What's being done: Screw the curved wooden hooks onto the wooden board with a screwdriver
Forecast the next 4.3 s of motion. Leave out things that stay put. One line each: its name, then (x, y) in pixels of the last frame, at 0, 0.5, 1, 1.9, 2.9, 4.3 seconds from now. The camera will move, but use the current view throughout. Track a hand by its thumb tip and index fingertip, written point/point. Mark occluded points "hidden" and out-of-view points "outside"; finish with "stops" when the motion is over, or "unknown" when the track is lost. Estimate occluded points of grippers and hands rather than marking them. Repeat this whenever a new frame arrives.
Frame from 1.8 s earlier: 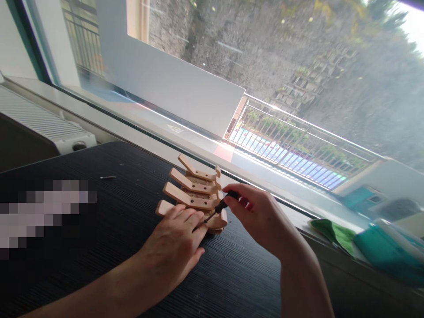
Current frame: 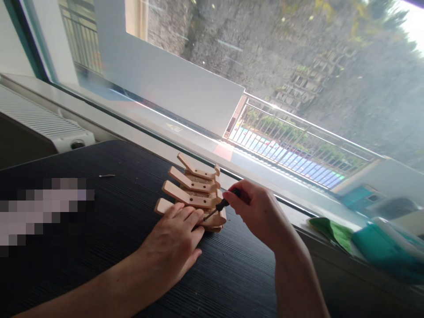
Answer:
right hand: (225, 192)/(227, 199) (224, 198)/(220, 203) (226, 200)/(220, 192) (219, 204)/(218, 211) (215, 202)/(220, 204) (219, 203)/(219, 206)

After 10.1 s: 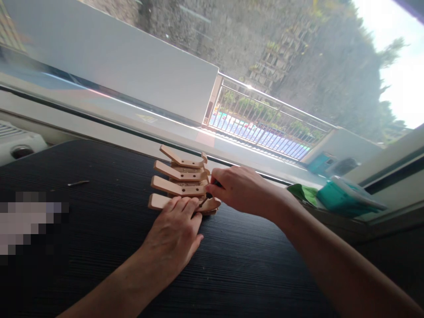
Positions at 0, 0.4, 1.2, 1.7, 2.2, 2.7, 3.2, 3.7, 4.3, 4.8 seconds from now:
right hand: (209, 186)/(217, 190) (213, 189)/(210, 192) (214, 188)/(212, 192) (209, 187)/(219, 194) (218, 193)/(214, 199) (215, 192)/(209, 185) (211, 186)/(209, 189) (212, 187)/(209, 186) (210, 184)/(215, 188) (213, 188)/(212, 192)

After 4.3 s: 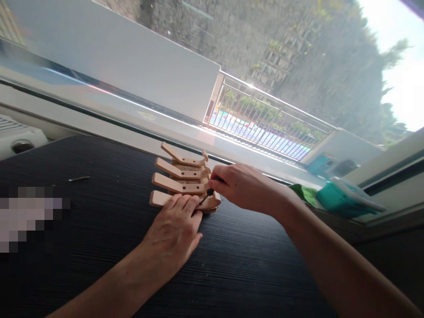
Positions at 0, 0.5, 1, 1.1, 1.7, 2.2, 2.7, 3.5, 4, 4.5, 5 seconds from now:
right hand: (211, 182)/(216, 186) (215, 186)/(213, 190) (214, 186)/(213, 183) (216, 186)/(212, 183) (208, 183)/(216, 189) (207, 188)/(208, 194) (205, 182)/(210, 185) (211, 182)/(215, 187) (211, 186)/(209, 192) stops

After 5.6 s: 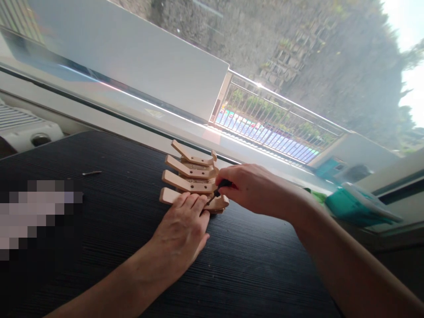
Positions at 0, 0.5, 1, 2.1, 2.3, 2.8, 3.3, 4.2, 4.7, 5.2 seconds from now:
wooden board with four curved hooks: (197, 182) (198, 182) (198, 181) (198, 181) (198, 182) (198, 181) (198, 182) (199, 181) (200, 181) (203, 174)
left hand: (208, 231)/(211, 213) (209, 232)/(211, 216) (209, 231)/(211, 213) (208, 232)/(212, 214) (208, 231)/(211, 214) (209, 231)/(210, 214) (207, 231)/(211, 214) (207, 230)/(211, 213) (209, 230)/(211, 214) (178, 188)/(179, 175)
right hand: (224, 188)/(219, 192) (223, 191)/(222, 193) (226, 188)/(224, 193) (220, 188)/(222, 193) (227, 190)/(222, 193) (227, 190)/(228, 196) (231, 194)/(219, 196) (225, 197)/(224, 206) (221, 185)/(225, 193) (228, 183)/(228, 190)

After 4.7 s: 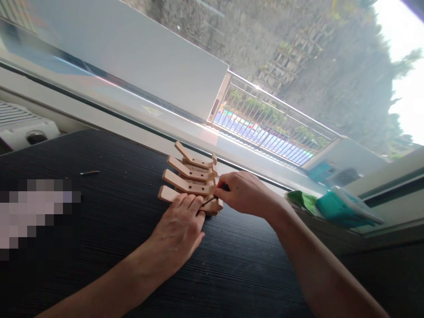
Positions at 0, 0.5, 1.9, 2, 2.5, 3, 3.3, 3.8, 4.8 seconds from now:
small black-handled screwdriver: (217, 193) (218, 194) (174, 259) (175, 263) (167, 258) (181, 237) (176, 237) (173, 239) (177, 242)
wooden board with four curved hooks: (197, 183) (200, 177) (154, 216) (155, 220) (167, 210) (168, 203) stops
left hand: (204, 229)/(207, 215) (176, 190)/(178, 178) (121, 259)/(130, 242) (124, 260)/(131, 238) (139, 252)/(140, 234) (145, 247)/(138, 230) stops
right hand: (217, 188)/(221, 195) (223, 186)/(223, 193) (186, 249)/(181, 263) (187, 251)/(184, 264) (175, 255)/(180, 278) (187, 241)/(196, 250) (186, 233)/(187, 244) (187, 237)/(181, 254) (189, 240)/(187, 250)

